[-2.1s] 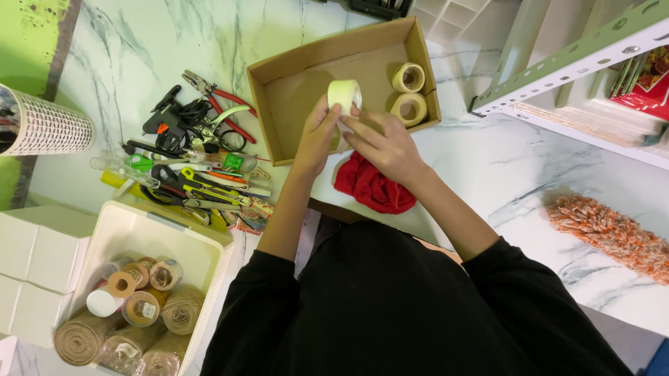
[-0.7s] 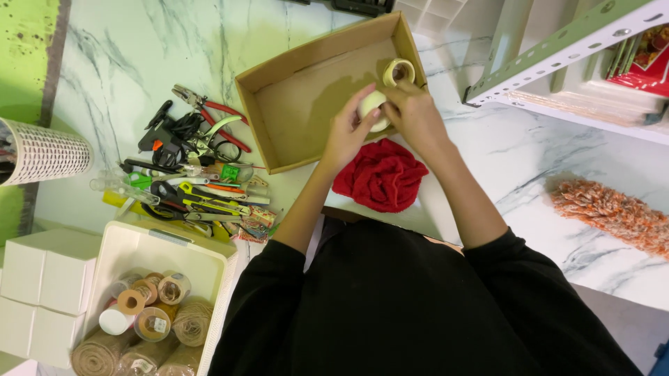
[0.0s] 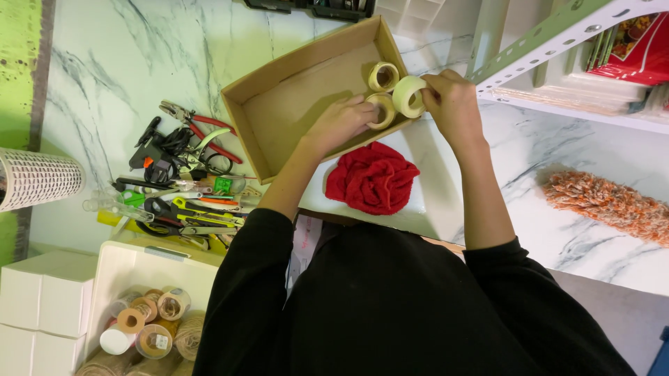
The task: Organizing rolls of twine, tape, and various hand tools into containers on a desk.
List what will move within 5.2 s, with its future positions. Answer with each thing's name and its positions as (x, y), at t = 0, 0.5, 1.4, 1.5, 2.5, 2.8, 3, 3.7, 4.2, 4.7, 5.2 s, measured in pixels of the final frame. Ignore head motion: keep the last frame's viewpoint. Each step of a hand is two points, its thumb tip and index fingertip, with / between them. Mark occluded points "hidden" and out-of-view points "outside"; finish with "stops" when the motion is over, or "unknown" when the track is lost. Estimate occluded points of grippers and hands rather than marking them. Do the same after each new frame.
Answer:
pale cream tape roll: (410, 96) (361, 123) (210, 283) (198, 300) (166, 335) (167, 329) (169, 327) (213, 293) (208, 299) (208, 297) (214, 293)
wide yellowish tape roll: (378, 111) (316, 115) (154, 317) (150, 336) hidden hidden hidden (176, 356) (197, 335) hidden hidden
left hand: (366, 128)/(370, 123) (315, 134)/(310, 123) (176, 313)/(174, 312) (170, 331)/(168, 328) (195, 339)/(196, 335) (197, 339)/(200, 335) (203, 341)/(204, 344) (187, 346)/(173, 339) (198, 326)/(183, 318) (193, 320)/(184, 316) (203, 315)/(193, 307)
right hand: (426, 92)/(422, 78) (372, 115)/(366, 112) (209, 278)/(194, 282) (195, 297)/(180, 299) (165, 321)/(153, 324) (167, 316)/(156, 320) (168, 314)/(157, 315) (210, 292)/(208, 285) (208, 296)/(188, 295) (197, 288)/(188, 290) (208, 289)/(200, 281)

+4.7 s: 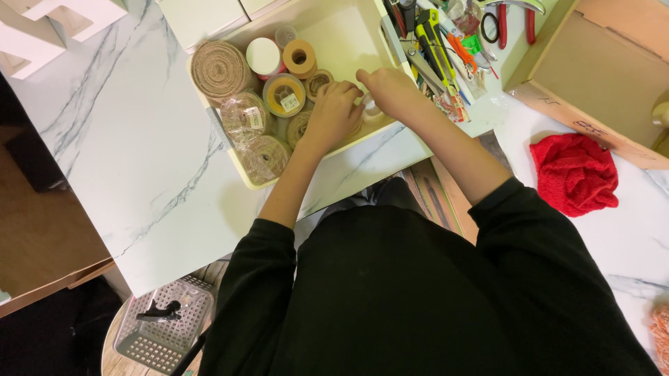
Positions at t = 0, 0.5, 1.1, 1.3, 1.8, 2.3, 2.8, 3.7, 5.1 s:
pale cream tape roll: (372, 108) (370, 110) (372, 111) (373, 113) (371, 112) (368, 112) (368, 121) stops
wide yellowish tape roll: hidden hidden (346, 112) (346, 112) (348, 120) (345, 120) (341, 128) stops
small yellowish tape roll: (663, 114) (663, 114) (663, 114) (663, 114) (663, 114) (663, 114) (663, 114) (663, 114) outside
left hand: (361, 108)/(359, 96) (360, 114)/(366, 99) (338, 102)/(347, 91) (340, 101)/(347, 89) (346, 109)/(353, 108) (342, 108)/(351, 106) (341, 104)/(349, 95) (662, 179)/outside outside
right hand: (375, 90)/(368, 82) (371, 101)/(375, 88) (373, 111)/(373, 93) (371, 107)/(366, 89) (377, 106)/(364, 99) (374, 104)/(362, 97) (379, 94)/(366, 80) outside outside

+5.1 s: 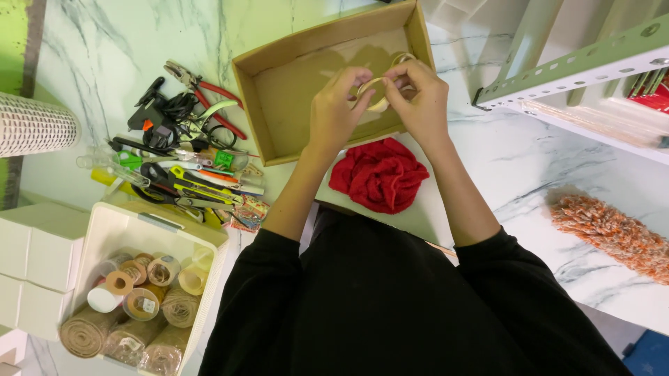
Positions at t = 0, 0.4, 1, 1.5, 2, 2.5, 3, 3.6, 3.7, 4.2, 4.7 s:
small yellowish tape roll: (374, 95) (344, 114) (324, 111) (331, 143) (330, 149) (334, 158) (330, 160) (316, 146) (317, 147) (320, 149) (323, 147)
left hand: (373, 89)/(367, 75) (345, 100)/(338, 80) (331, 105)/(329, 88) (342, 123)/(336, 102) (338, 126)/(330, 101) (337, 138)/(341, 109) (338, 135)/(336, 106) (323, 123)/(318, 107) (324, 124)/(322, 113) (324, 130)/(325, 123) (326, 130)/(328, 123)
right hand: (387, 82)/(389, 77) (357, 105)/(361, 91) (340, 107)/(344, 100) (349, 116)/(348, 106) (343, 127)/(343, 117) (340, 144)/(340, 140) (343, 142)/(343, 134) (340, 126)/(338, 111) (341, 126)/(338, 113) (345, 119)/(340, 110) (344, 118)/(342, 111)

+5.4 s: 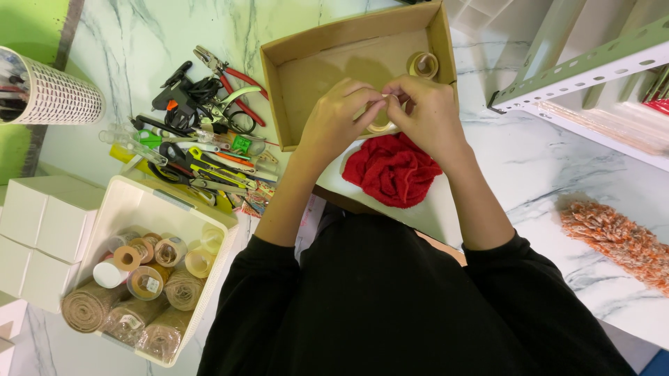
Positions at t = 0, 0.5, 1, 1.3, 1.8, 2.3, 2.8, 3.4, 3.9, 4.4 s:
small yellowish tape roll: (380, 115) (379, 114) (393, 108) (395, 94) (364, 100) (342, 104) (200, 177) (174, 253) (184, 251) (143, 290)
small brown tape roll: (423, 66) (423, 66) (423, 66) (423, 66) (424, 65) (395, 65) (233, 165) (183, 231) (193, 230) (167, 255)
left hand: (382, 106)/(378, 100) (376, 99)/(371, 97) (382, 117)/(381, 109) (369, 102)/(376, 108) (366, 108)/(370, 108) (345, 110)/(350, 107) (214, 182)/(216, 177) (191, 252)/(189, 251) (198, 246)/(197, 246) (141, 314)/(135, 312)
right hand: (390, 97)/(389, 90) (389, 102)/(387, 92) (403, 96)/(407, 77) (407, 96)/(419, 78) (417, 85)/(421, 68) (391, 80)/(395, 71) (247, 180)/(246, 166) (190, 229)/(195, 228) (201, 225)/(207, 227) (168, 236)/(132, 225)

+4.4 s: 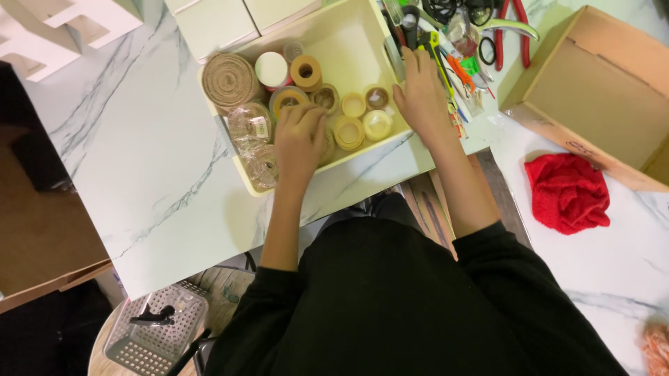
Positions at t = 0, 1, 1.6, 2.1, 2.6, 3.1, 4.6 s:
pale cream tape roll: (377, 125) (359, 159) (297, 195) (259, 190) (233, 175) (232, 164) (232, 164)
wide yellowish tape roll: (348, 133) (327, 170) (263, 213) (218, 212) (192, 196) (189, 208) hidden
small yellowish tape roll: (353, 104) (334, 139) (271, 177) (237, 169) (216, 148) (210, 129) (210, 129)
small brown tape roll: (376, 98) (358, 135) (287, 177) (242, 178) (220, 161) (218, 171) hidden
cream plastic bin of rolls: (308, 94) (289, 122) (233, 163) (204, 152) (179, 128) (160, 110) (160, 110)
open cardboard box: (601, 96) (601, 96) (601, 96) (601, 96) (601, 96) (601, 96) outside
red cloth: (568, 192) (568, 192) (568, 192) (568, 192) (568, 192) (568, 192) (571, 244)
left hand: (322, 119)/(322, 112) (226, 179)/(197, 173) (161, 233)/(139, 232) (210, 229)/(155, 261) (184, 208)/(131, 238) (281, 220)/(256, 209) (627, 142)/(633, 120)
right hand: (395, 87)/(405, 48) (378, 125)/(386, 110) (307, 167)/(310, 154) (264, 163)/(271, 151) (235, 148)/(240, 132) (308, 194)/(306, 157) (641, 267)/(654, 247)

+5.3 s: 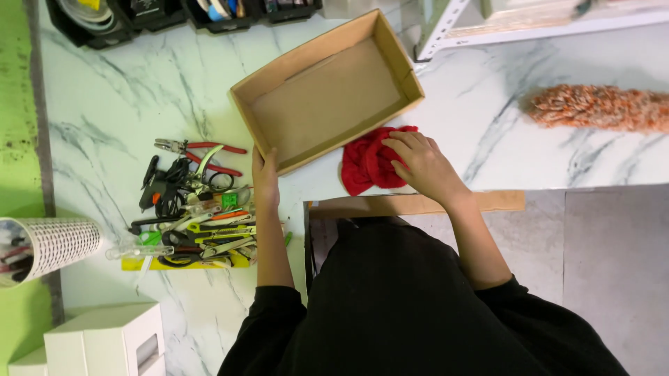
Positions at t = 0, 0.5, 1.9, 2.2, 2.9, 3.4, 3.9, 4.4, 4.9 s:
open cardboard box: (326, 93) (331, 75) (331, 75) (331, 75) (326, 91) (256, 109) (127, 203) (100, 223) (46, 243)
orange fluffy duster: (598, 108) (598, 108) (535, 106) (405, 129) (355, 110) (274, 157) (206, 198) (122, 219) (166, 188)
left hand: (273, 149)/(263, 136) (307, 140)/(284, 113) (461, 106)/(444, 94) (344, 136)/(335, 122) (275, 167)/(268, 165) (181, 197)/(169, 171) (77, 301)/(23, 331) (11, 334)/outside outside
right hand: (395, 164)/(387, 141) (412, 174)/(411, 145) (558, 130)/(575, 70) (493, 139)/(474, 112) (391, 108)/(369, 96) (342, 146)/(313, 144) (290, 173)/(259, 175) (212, 186)/(178, 195) (239, 185)/(211, 183)

